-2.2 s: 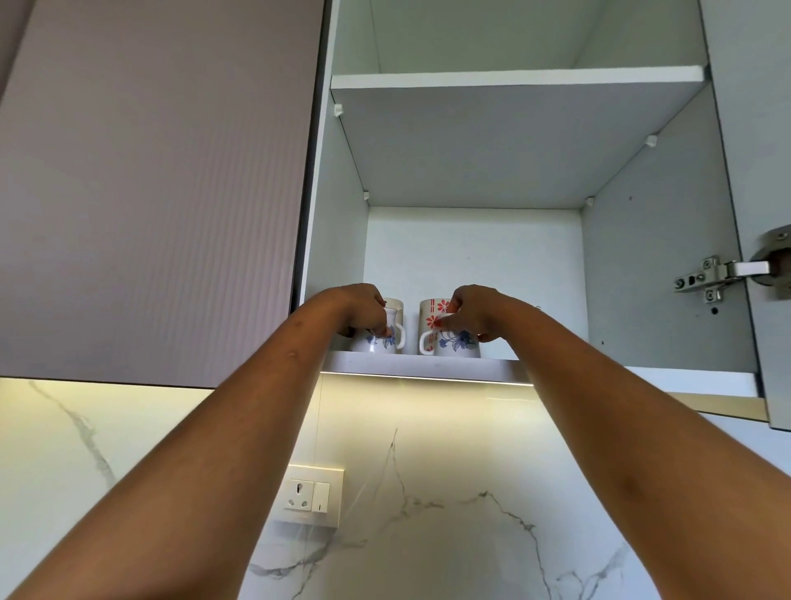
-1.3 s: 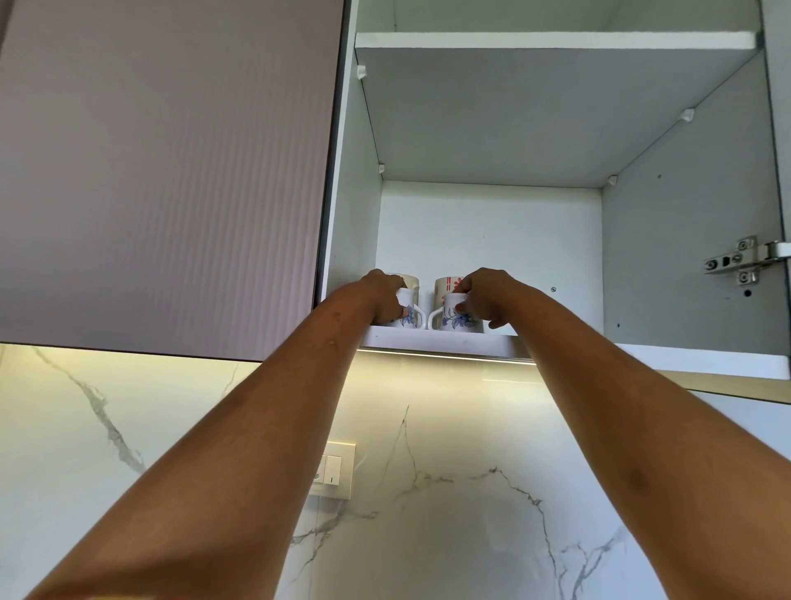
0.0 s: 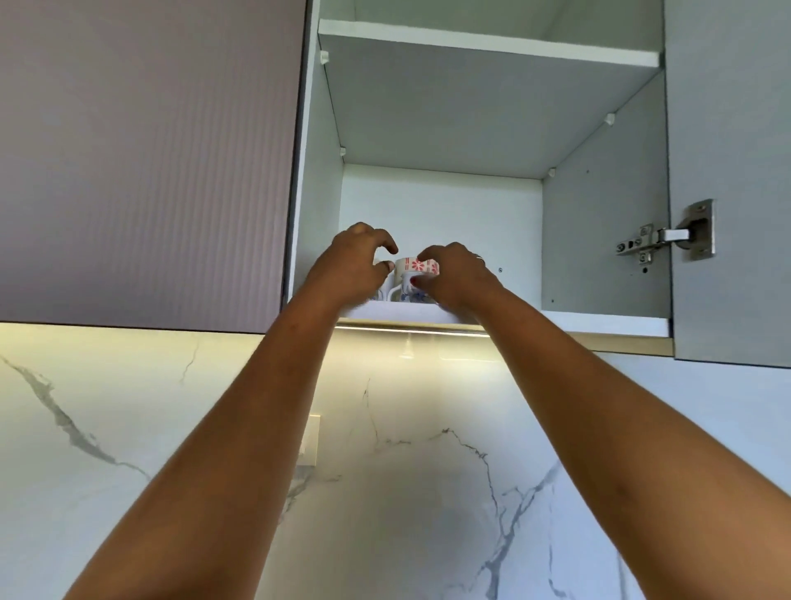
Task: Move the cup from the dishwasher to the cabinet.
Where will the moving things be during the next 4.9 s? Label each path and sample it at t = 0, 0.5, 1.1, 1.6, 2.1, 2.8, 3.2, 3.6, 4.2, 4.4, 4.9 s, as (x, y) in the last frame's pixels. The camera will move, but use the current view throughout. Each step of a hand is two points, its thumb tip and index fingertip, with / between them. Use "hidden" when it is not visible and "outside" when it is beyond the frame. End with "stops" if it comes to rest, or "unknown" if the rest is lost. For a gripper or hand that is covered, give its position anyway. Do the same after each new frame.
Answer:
curved white cup: hidden hidden hidden hidden hidden hidden hidden hidden hidden outside (397, 221)
left hand: (391, 256)/(396, 244) (515, 473)/(520, 434) unknown
right hand: (412, 277)/(417, 260) (548, 464)/(532, 426) unknown

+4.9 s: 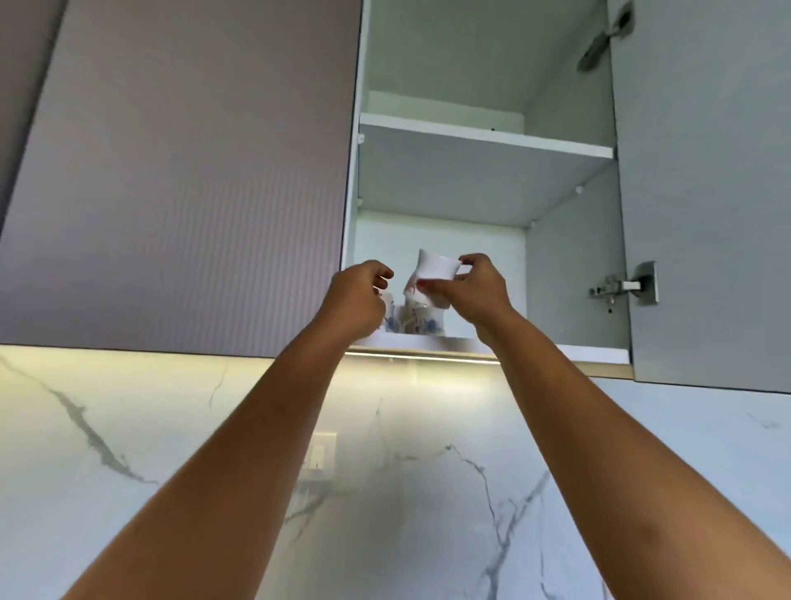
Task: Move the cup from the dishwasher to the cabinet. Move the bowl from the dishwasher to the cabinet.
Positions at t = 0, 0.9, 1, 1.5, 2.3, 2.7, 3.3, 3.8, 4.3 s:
curved white cup: (433, 278) (416, 314) (416, 314) (414, 318) (426, 318) stops
left hand: (371, 302)/(389, 274) (396, 323)/(409, 297) (398, 325)/(408, 295) (389, 328)/(399, 293) (559, 426)/(560, 386) unknown
right hand: (419, 281)/(457, 257) (401, 322)/(423, 304) (404, 323)/(423, 303) (414, 332)/(419, 295) (574, 424)/(562, 403) unknown

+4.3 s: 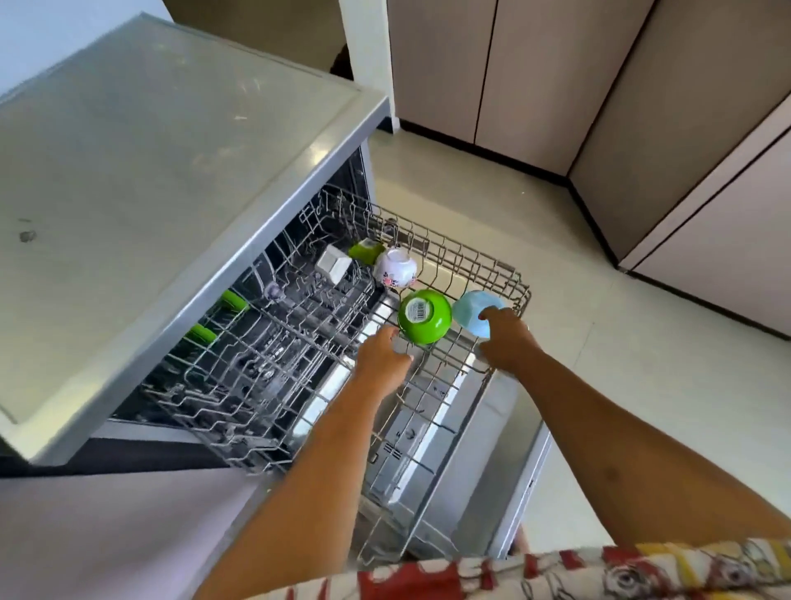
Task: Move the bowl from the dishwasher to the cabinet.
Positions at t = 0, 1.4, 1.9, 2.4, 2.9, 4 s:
round green bowl: (424, 315) (369, 346) outside hidden hidden hidden
light blue bowl: (478, 312) (433, 288) (328, 489) hidden hidden hidden
left hand: (408, 355)/(397, 326) (391, 336)/(359, 333) outside unknown
right hand: (484, 346)/(482, 315) (448, 278)/(427, 283) (362, 493)/(309, 510) unknown

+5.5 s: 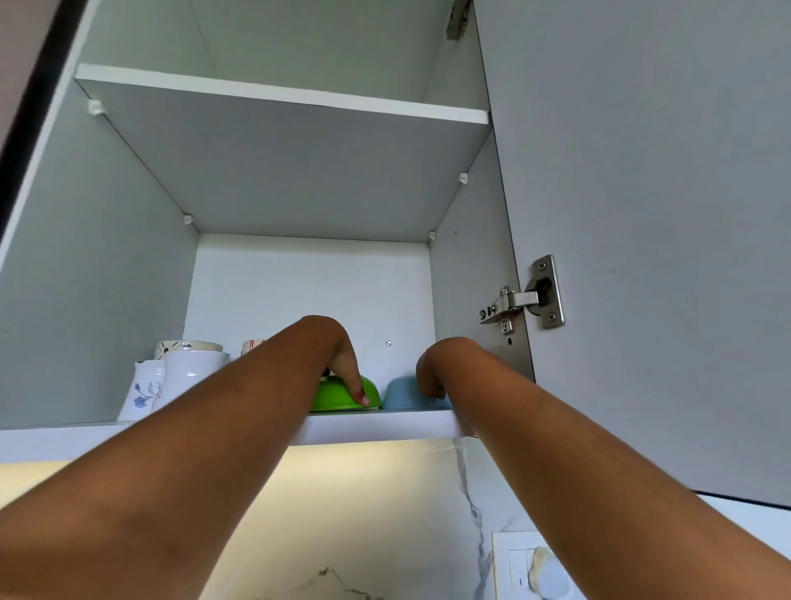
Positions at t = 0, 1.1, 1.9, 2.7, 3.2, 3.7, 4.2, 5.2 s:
left hand: (360, 408)/(329, 378) (345, 397)/(361, 368) (365, 379)/(357, 379) unknown
right hand: (441, 386)/(439, 385) (430, 375)/(404, 369) (397, 375)/(375, 369) unknown

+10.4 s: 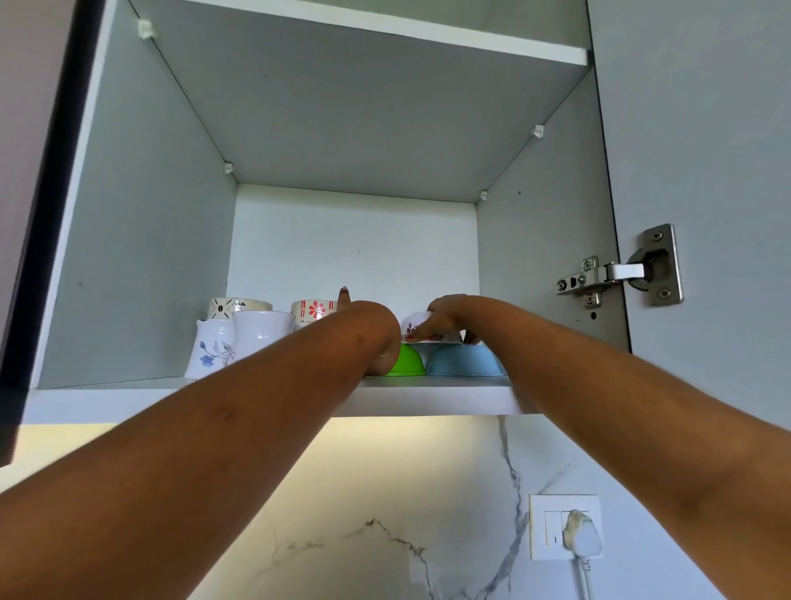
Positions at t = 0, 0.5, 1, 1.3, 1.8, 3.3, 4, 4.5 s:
white bowl with red flowers: (428, 329) (433, 345) (433, 345) (433, 345) hidden hidden hidden hidden
left hand: (359, 359)/(386, 335) (373, 323)/(398, 303) (401, 368)/(414, 343) outside/(596, 579) unknown
right hand: (411, 335)/(433, 320) (409, 299)/(430, 290) (411, 348)/(436, 330) outside/(655, 580) unknown

